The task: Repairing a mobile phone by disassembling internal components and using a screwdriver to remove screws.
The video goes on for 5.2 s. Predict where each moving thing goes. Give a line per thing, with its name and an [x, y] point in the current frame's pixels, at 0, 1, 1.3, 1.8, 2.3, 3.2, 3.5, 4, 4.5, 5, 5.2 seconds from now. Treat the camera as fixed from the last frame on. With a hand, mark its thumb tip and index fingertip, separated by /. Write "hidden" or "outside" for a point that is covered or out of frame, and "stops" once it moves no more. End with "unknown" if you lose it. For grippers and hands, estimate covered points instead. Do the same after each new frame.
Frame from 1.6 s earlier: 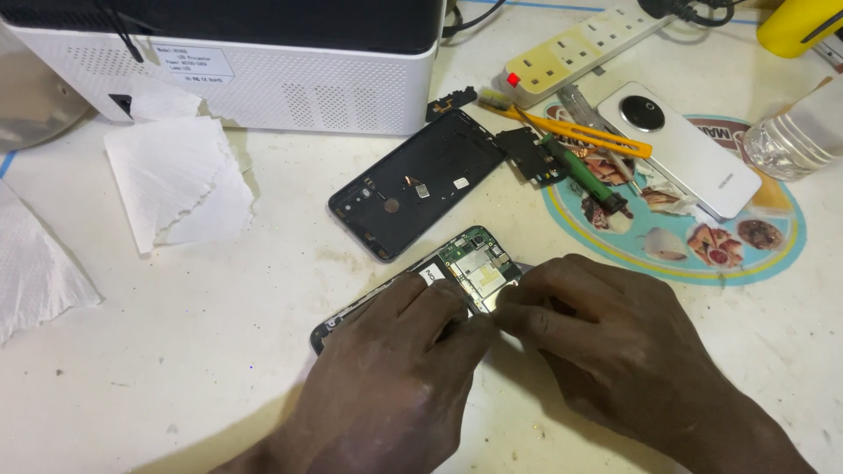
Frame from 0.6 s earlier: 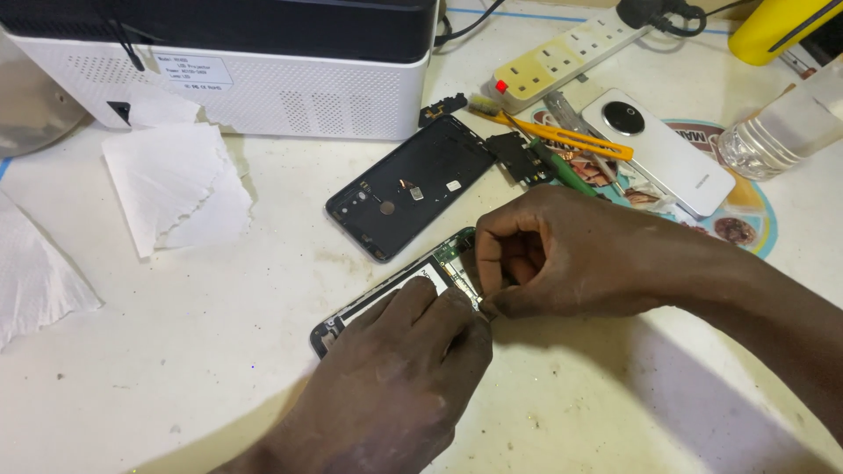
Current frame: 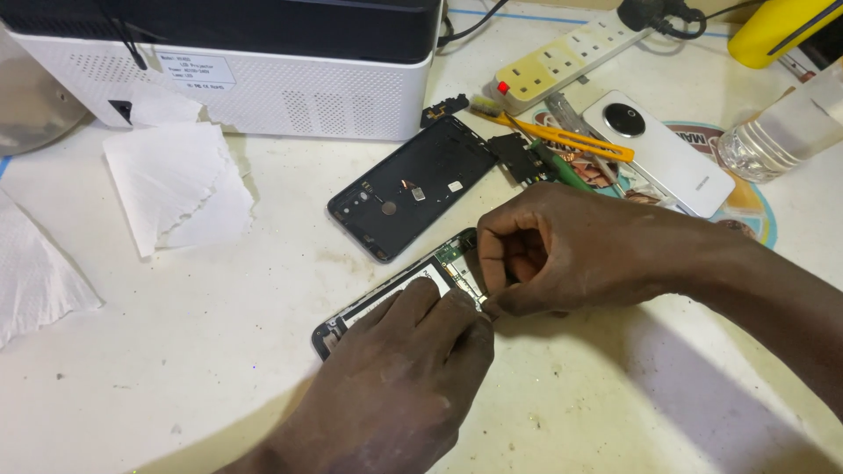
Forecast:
opened Nokia phone: [415, 300] [415, 297] [416, 298] [418, 299] [426, 297] [422, 328] [402, 313] [344, 292] [361, 271] [363, 282] [366, 288]
black phone back cover: [412, 188] [412, 188] [412, 188] [412, 188] [412, 188] [416, 205] [389, 171] stops
left hand: [444, 352]/[469, 333] [437, 355]/[475, 334] [435, 365]/[464, 351] [461, 344]/[461, 366] [443, 327]/[404, 313] [445, 349]/[418, 262] [417, 298]/[385, 284] [352, 202]/[408, 213] [374, 238]/[381, 189] [377, 277]/[372, 209] [393, 288]/[368, 231]
right hand: [505, 306]/[510, 306] [486, 316]/[508, 301] [493, 316]/[512, 304] [489, 325]/[510, 301] [513, 313]/[506, 280] [495, 305]/[496, 246] [483, 258]/[476, 236] [405, 171]/[396, 126] [445, 243]/[437, 200] [435, 248]/[437, 222] [435, 247]/[446, 226]

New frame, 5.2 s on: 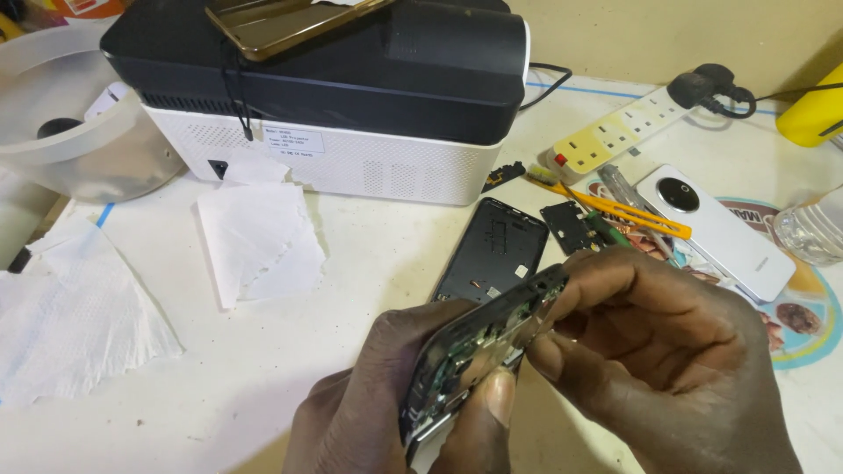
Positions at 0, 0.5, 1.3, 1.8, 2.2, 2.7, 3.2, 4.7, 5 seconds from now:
opened Nokia phone: [465, 374] [472, 396] [453, 394] [400, 345] [391, 343] [430, 375] [447, 379] [415, 368] [417, 367]
green-handled screwdriver: [611, 234] [611, 234] [611, 234] [611, 234] [611, 234] [641, 248] [730, 228] [671, 317] [681, 313]
left hand: [497, 379]/[474, 321] [522, 362]/[493, 358] [505, 391]/[462, 374] [485, 297]/[475, 257] [477, 285]/[468, 258] [507, 340]/[488, 295] [528, 357]/[502, 325] [559, 286]/[533, 257] [528, 310]/[508, 282]
right hand: [530, 337]/[541, 316] [530, 357]/[542, 324] [518, 353]/[531, 338] [460, 336]/[467, 313] [509, 299]/[524, 278] [629, 224]/[650, 220] [776, 209]/[704, 223] [569, 303]/[588, 285] [585, 296]/[611, 285]

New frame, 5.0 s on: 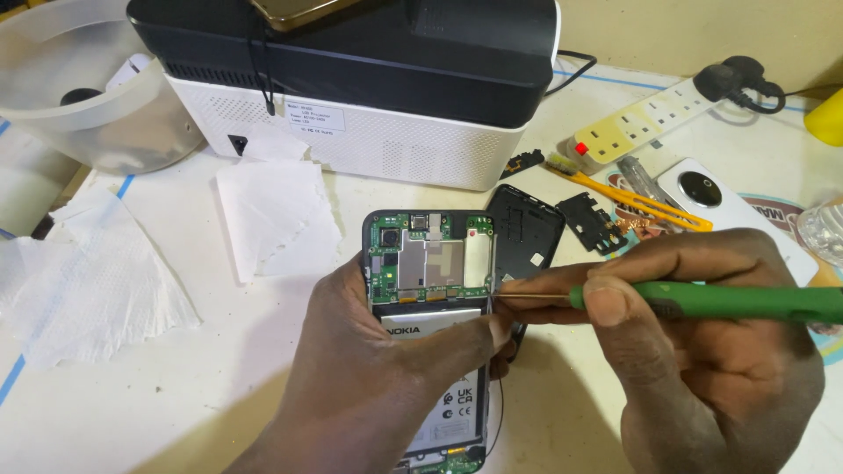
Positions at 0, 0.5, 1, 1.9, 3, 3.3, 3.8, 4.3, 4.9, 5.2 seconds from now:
opened Nokia phone: [428, 342] [419, 332] [416, 338] [421, 343] [420, 347] [408, 334] [410, 327] [400, 331] [388, 311] [371, 294]
green-handled screwdriver: [698, 302] [709, 302] [697, 313] [686, 353] [672, 334] [613, 411] [603, 419] [567, 434] [559, 438] [548, 441]
left hand: [545, 288]/[524, 261] [514, 242]/[528, 251] [517, 224]/[522, 224] [507, 227]/[496, 207] [502, 253]/[468, 209] [491, 252]/[453, 204] [466, 270]/[424, 206] [475, 256]/[415, 179] [456, 243]/[388, 161] [456, 238]/[382, 152]
right hand: [603, 277]/[629, 268] [606, 269]/[635, 260] [570, 298]/[589, 286] [527, 308]/[535, 294] [502, 322]/[492, 311] [516, 327]/[497, 313] [520, 335]/[505, 332] [516, 342]/[509, 349] [501, 360]/[501, 368] [506, 360]/[507, 372]

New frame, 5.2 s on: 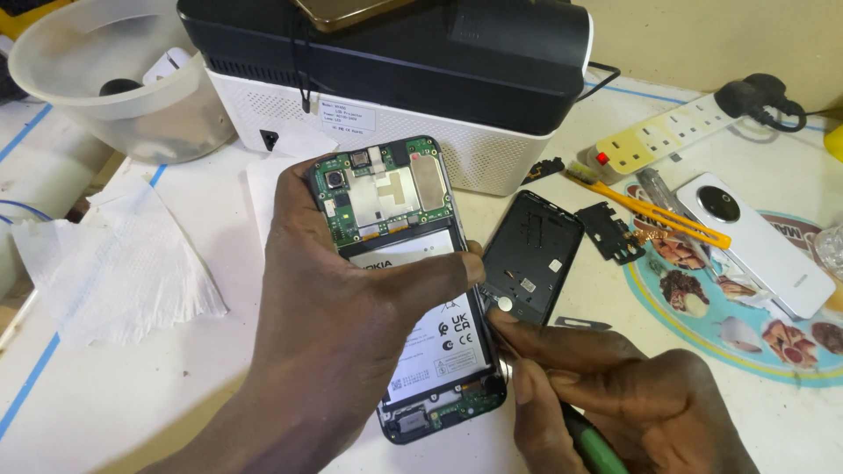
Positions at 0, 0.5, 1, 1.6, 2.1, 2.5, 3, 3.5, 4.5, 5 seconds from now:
opened Nokia phone: [408, 290] [425, 292] [408, 255] [407, 256] [398, 235] [407, 234] [395, 222] [391, 226] [417, 221] [417, 220]
green-handled screwdriver: [586, 438] [610, 415] [619, 419] [615, 428] [596, 437] [629, 431] [668, 434] [646, 434] [678, 436] [695, 438]
left hand: [498, 239]/[423, 154] [494, 280]/[422, 197] [502, 264]/[411, 172] [496, 279]/[400, 185] [493, 272]/[395, 175] [510, 297]/[404, 182] [499, 285]/[393, 168] [580, 209]/[420, 64] [521, 328]/[412, 165] [524, 319]/[413, 160]
right hand: [531, 363]/[533, 374] [498, 336]/[507, 350] [540, 346]/[558, 357] [615, 319]/[643, 330] [540, 371]/[575, 391] [560, 365]/[611, 377] [585, 359]/[604, 374] [575, 355]/[608, 367] [690, 374]/[670, 327] [699, 438]/[661, 370]

